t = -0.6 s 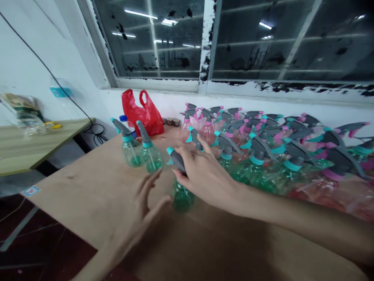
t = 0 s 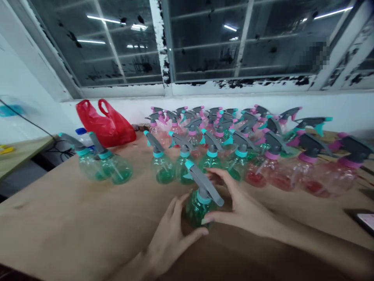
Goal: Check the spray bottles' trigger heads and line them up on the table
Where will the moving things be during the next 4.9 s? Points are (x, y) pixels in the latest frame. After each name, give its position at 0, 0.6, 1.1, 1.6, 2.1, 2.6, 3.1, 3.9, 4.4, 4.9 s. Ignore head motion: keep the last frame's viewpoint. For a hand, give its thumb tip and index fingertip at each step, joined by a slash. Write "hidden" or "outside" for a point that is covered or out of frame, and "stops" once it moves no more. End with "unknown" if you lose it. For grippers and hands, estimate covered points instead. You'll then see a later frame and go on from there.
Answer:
green spray bottle with grey and teal trigger: (200, 201) (261, 198) (263, 195) (264, 192) (267, 191) (265, 190) (264, 190) (265, 189) (265, 190) (267, 191)
left hand: (204, 228)/(193, 194) (253, 236)/(240, 192) (240, 230)/(235, 198) (238, 229)/(234, 198) (239, 229)/(236, 199) stops
right hand: (204, 218)/(206, 171) (248, 187)/(248, 173) (250, 187)/(248, 175) (253, 182)/(247, 172) (257, 177)/(256, 182) (254, 179)/(247, 167) (253, 180)/(247, 166) (253, 181)/(247, 167) (252, 181)/(243, 168) (255, 178)/(251, 175)

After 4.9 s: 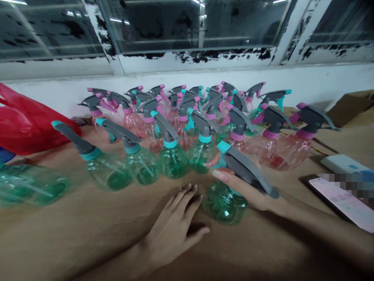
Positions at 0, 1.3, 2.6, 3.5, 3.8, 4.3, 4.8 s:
green spray bottle with grey and teal trigger: (228, 190) (227, 187) (230, 182) stops
right hand: (215, 175)/(211, 170) (216, 176)/(207, 164) (218, 171)/(214, 160) (219, 170)/(214, 159) (218, 170)/(214, 159) (219, 171)/(215, 159) (218, 165)/(220, 167)

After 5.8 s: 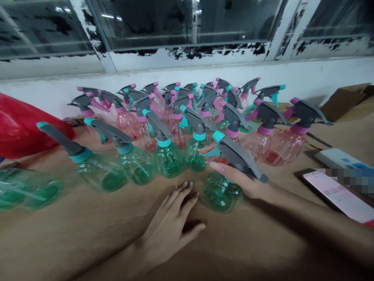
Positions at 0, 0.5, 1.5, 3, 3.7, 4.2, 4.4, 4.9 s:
green spray bottle with grey and teal trigger: (225, 179) (225, 180) (227, 183) (118, 244) (50, 203) (54, 176) stops
green spray bottle with grey and teal trigger: (94, 165) (94, 165) (94, 165) (94, 165) (94, 165) (95, 172) (95, 172) (89, 183)
left hand: (201, 226)/(198, 196) (203, 226)/(199, 197) (202, 226)/(199, 196) (146, 261)/(123, 224) (57, 223)/(22, 208) (62, 203)/(31, 190) (64, 197)/(34, 185) (44, 216)/(12, 198)
right hand: (213, 167)/(207, 155) (211, 167)/(201, 149) (214, 163)/(215, 170) (49, 270)/(65, 226) (0, 180)/(37, 160) (57, 155)/(67, 136) (55, 158)/(64, 135) (40, 171)/(50, 144)

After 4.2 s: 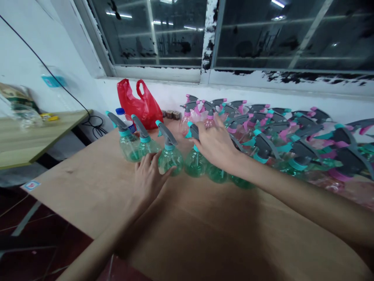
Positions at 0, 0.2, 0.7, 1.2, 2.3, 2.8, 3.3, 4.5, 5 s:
green spray bottle with grey and teal trigger: (196, 154) (195, 154) (195, 160) (222, 198) (323, 218) (322, 218) (325, 220) (330, 222) (329, 222)
left hand: (173, 166)/(163, 151) (175, 162)/(164, 148) (178, 171)/(169, 154) (231, 224)/(222, 191) (271, 237)/(271, 203) (272, 233)/(273, 205) (271, 229)/(272, 205) stops
right hand: (195, 137)/(198, 125) (193, 138)/(196, 125) (191, 145)/(194, 129) (243, 211)/(238, 173) (334, 200)/(322, 186) (334, 203)/(322, 187) (334, 203)/(323, 188) (341, 206)/(329, 190) (339, 206)/(327, 190)

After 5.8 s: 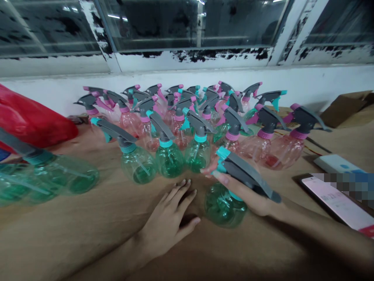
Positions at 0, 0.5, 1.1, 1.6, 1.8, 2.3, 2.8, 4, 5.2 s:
right hand: (216, 177)/(209, 176) (214, 176)/(202, 168) (213, 176)/(203, 166) (214, 176)/(202, 164) (215, 176)/(200, 160) (217, 175)/(209, 172) (214, 174)/(207, 164) (214, 174)/(207, 162) unknown

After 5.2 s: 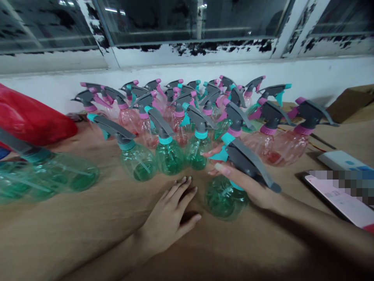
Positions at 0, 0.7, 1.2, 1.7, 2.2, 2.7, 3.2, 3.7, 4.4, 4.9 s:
green spray bottle with grey and teal trigger: hidden (229, 186) (229, 186) (229, 186) (231, 184) (229, 190) (163, 214) (76, 228) (90, 184) (99, 169)
left hand: (199, 215)/(197, 190) (198, 215)/(197, 189) (198, 215)/(197, 189) (197, 215)/(197, 189) (198, 215)/(197, 189) (200, 220)/(199, 190) (176, 241)/(159, 194) (109, 242)/(88, 208) (96, 203)/(73, 182) (102, 188)/(81, 181)

